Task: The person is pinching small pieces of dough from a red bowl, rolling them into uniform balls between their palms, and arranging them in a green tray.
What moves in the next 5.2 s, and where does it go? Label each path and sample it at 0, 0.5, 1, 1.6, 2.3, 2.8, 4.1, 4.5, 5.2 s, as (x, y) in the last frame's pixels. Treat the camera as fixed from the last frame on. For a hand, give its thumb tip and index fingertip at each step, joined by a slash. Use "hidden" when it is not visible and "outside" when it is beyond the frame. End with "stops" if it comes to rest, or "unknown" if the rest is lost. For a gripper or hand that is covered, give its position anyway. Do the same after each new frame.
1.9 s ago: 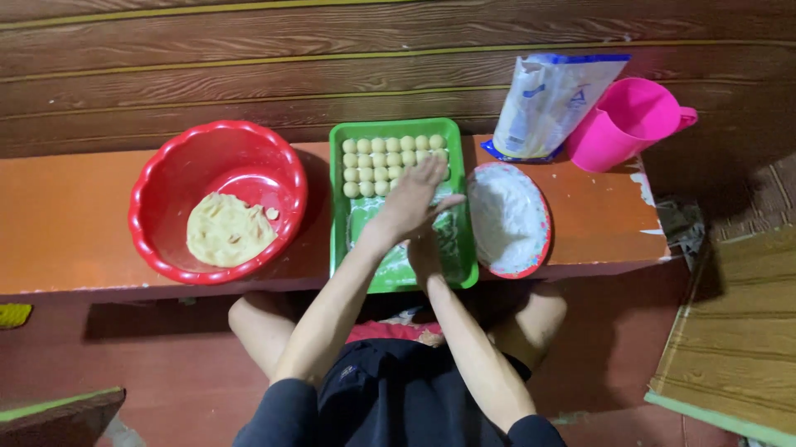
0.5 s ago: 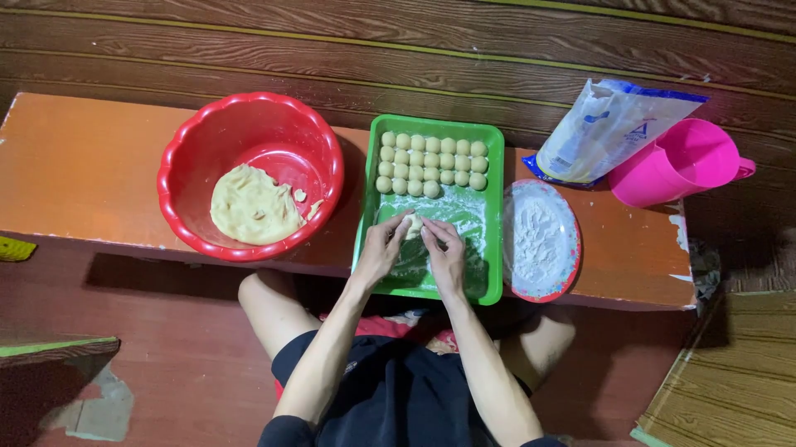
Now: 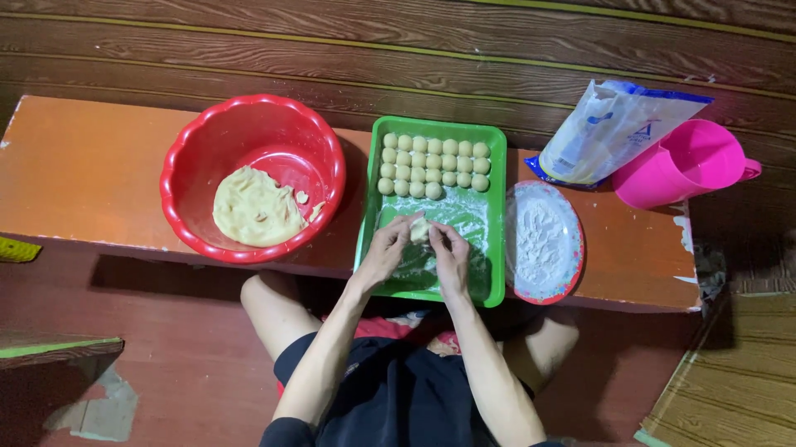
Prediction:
small piece of pale dough: (419, 230) (404, 228) (405, 222) (413, 226) (415, 225) (425, 229) hidden hidden hidden
left hand: (410, 227)/(425, 231) (413, 226)/(411, 230) (421, 232)/(413, 212) (417, 226)/(416, 209) (421, 238)/(424, 221) (419, 239)/(434, 216) (394, 190)/(408, 160) (404, 207)/(417, 175) (395, 203)/(417, 174)
right hand: (428, 228)/(426, 222) (433, 226)/(420, 231) (430, 243)/(420, 223) (425, 232)/(422, 219) (428, 226)/(415, 233) (433, 223)/(426, 232) (434, 227)/(434, 202) (450, 205)/(452, 175) (451, 192)/(460, 160)

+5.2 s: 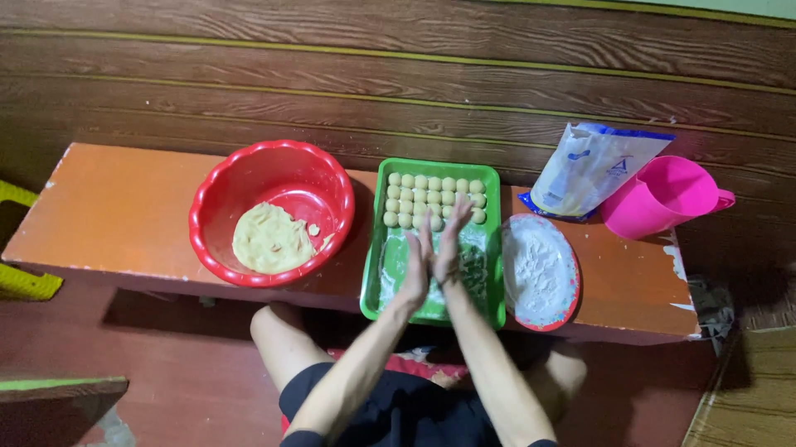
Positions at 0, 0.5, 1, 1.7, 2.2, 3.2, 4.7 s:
small piece of pale dough: hidden hidden (444, 268) (433, 249) (438, 253) (446, 261) (457, 257)
left hand: (400, 233)/(419, 209) (414, 239)/(434, 216) (437, 244)/(444, 228) (435, 246)/(437, 240) (434, 249)/(438, 251) (290, 222)/(286, 205) (419, 251)/(432, 241)
right hand: (450, 223)/(458, 196) (448, 219)/(466, 195) (478, 210)/(480, 205) (433, 261)/(429, 249) (433, 256)/(427, 252) (445, 253)/(441, 267) (446, 259)/(454, 241)

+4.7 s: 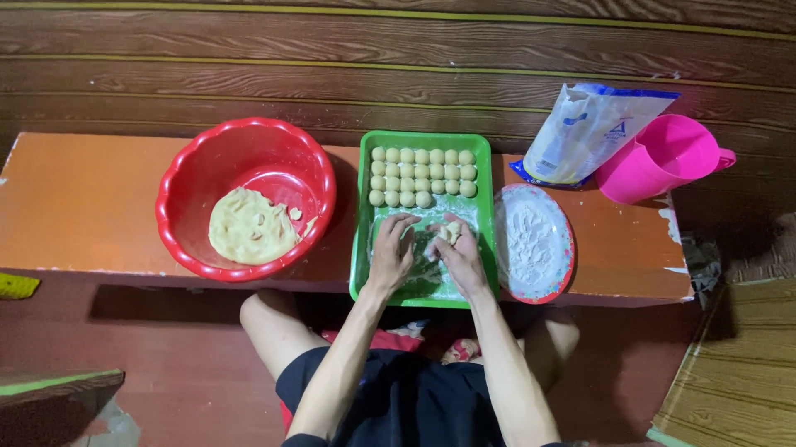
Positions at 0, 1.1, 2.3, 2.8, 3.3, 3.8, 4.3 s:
small piece of pale dough: (449, 232) (441, 216) (426, 229) (400, 218) (399, 221) hidden hidden
left hand: (409, 230)/(422, 218) (410, 219)/(421, 208) (428, 234)/(428, 207) (405, 218)/(409, 203) (394, 211)/(406, 203) (387, 195)/(416, 177) (397, 204)/(417, 185)
right hand: (437, 235)/(445, 215) (436, 217)/(428, 212) (425, 223)/(432, 196) (461, 211)/(433, 198) (442, 210)/(433, 202) (441, 199)/(449, 164) (441, 206)/(445, 164)

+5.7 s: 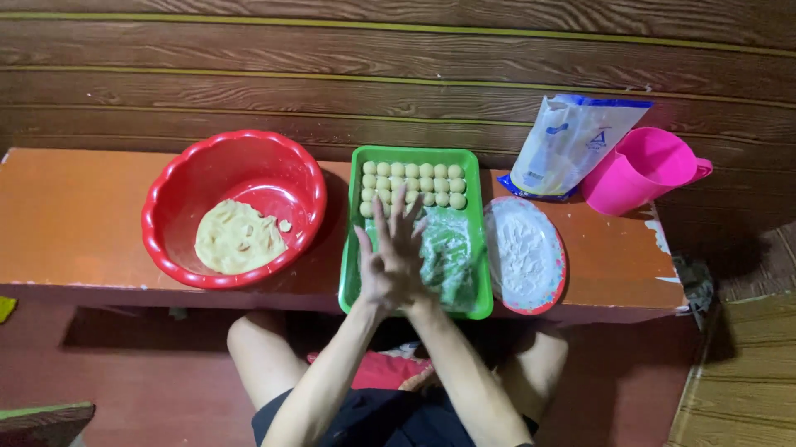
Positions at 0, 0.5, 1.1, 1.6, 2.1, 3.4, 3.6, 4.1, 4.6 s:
left hand: (342, 223)/(396, 196) (325, 222)/(376, 191) (336, 228)/(397, 205) (332, 237)/(371, 197) (350, 259)/(392, 215) (341, 240)/(378, 202) (354, 229)/(391, 241) (345, 232)/(380, 200) (358, 233)/(409, 207)
right hand: (373, 247)/(387, 196) (386, 249)/(397, 195) (378, 251)/(396, 192) (343, 287)/(355, 219) (366, 262)/(375, 201) (379, 255)/(391, 195) (380, 260)/(394, 200) (381, 258)/(395, 200) (374, 263)/(390, 207)

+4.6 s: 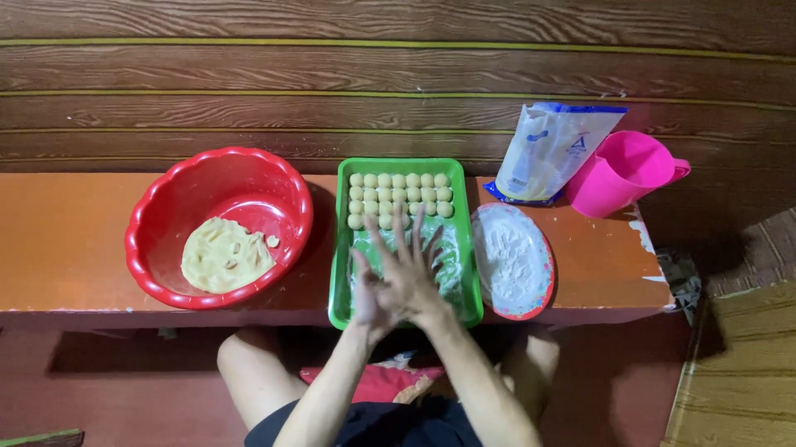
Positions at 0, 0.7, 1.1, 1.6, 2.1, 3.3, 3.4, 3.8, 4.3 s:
small piece of pale dough: hidden hidden (376, 276) (391, 266) (407, 263) (411, 258) stops
left hand: (344, 250)/(393, 221) (338, 253)/(379, 220) (319, 238)/(372, 212) (337, 228)/(378, 213) (387, 251)/(381, 237) (376, 249)/(376, 241) stops
right hand: (361, 278)/(375, 222) (360, 270)/(367, 216) (375, 281)/(376, 259) (384, 273)/(390, 250) (401, 268)/(408, 248) (410, 272)/(409, 252) (411, 272)/(410, 252) (423, 259)/(428, 231) (415, 263)/(429, 226)

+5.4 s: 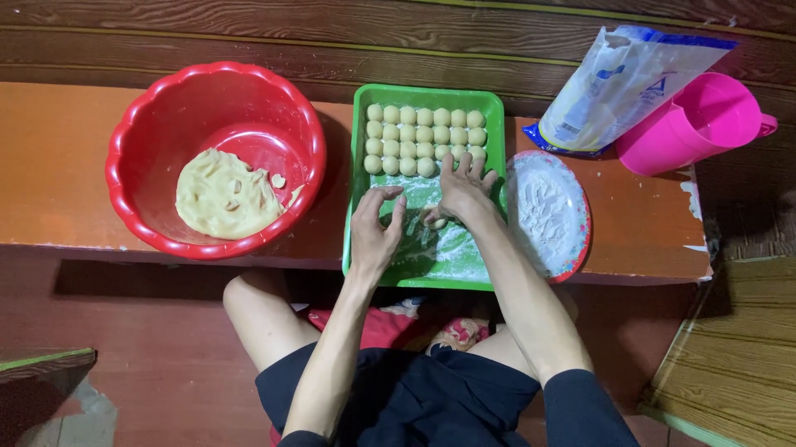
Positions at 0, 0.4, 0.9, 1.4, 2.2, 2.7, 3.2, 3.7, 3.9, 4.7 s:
small piece of pale dough: (435, 219) (433, 217) hidden hidden (426, 213) (422, 214) (416, 208) stops
left hand: (404, 198)/(404, 191) (429, 232)/(424, 207) (440, 272)/(433, 222) (441, 272)/(434, 225) (445, 274)/(437, 227) (421, 232)/(422, 196) (398, 230)/(394, 208) (397, 231)/(394, 212) stops
right hand: (440, 213)/(451, 167) (441, 205)/(450, 169) (437, 211)/(448, 170) (427, 221)/(445, 177) (447, 211)/(438, 191) (442, 217)/(435, 195) (420, 245)/(416, 211) (417, 249)/(410, 214) (416, 247)/(413, 212) (410, 244)/(406, 210)

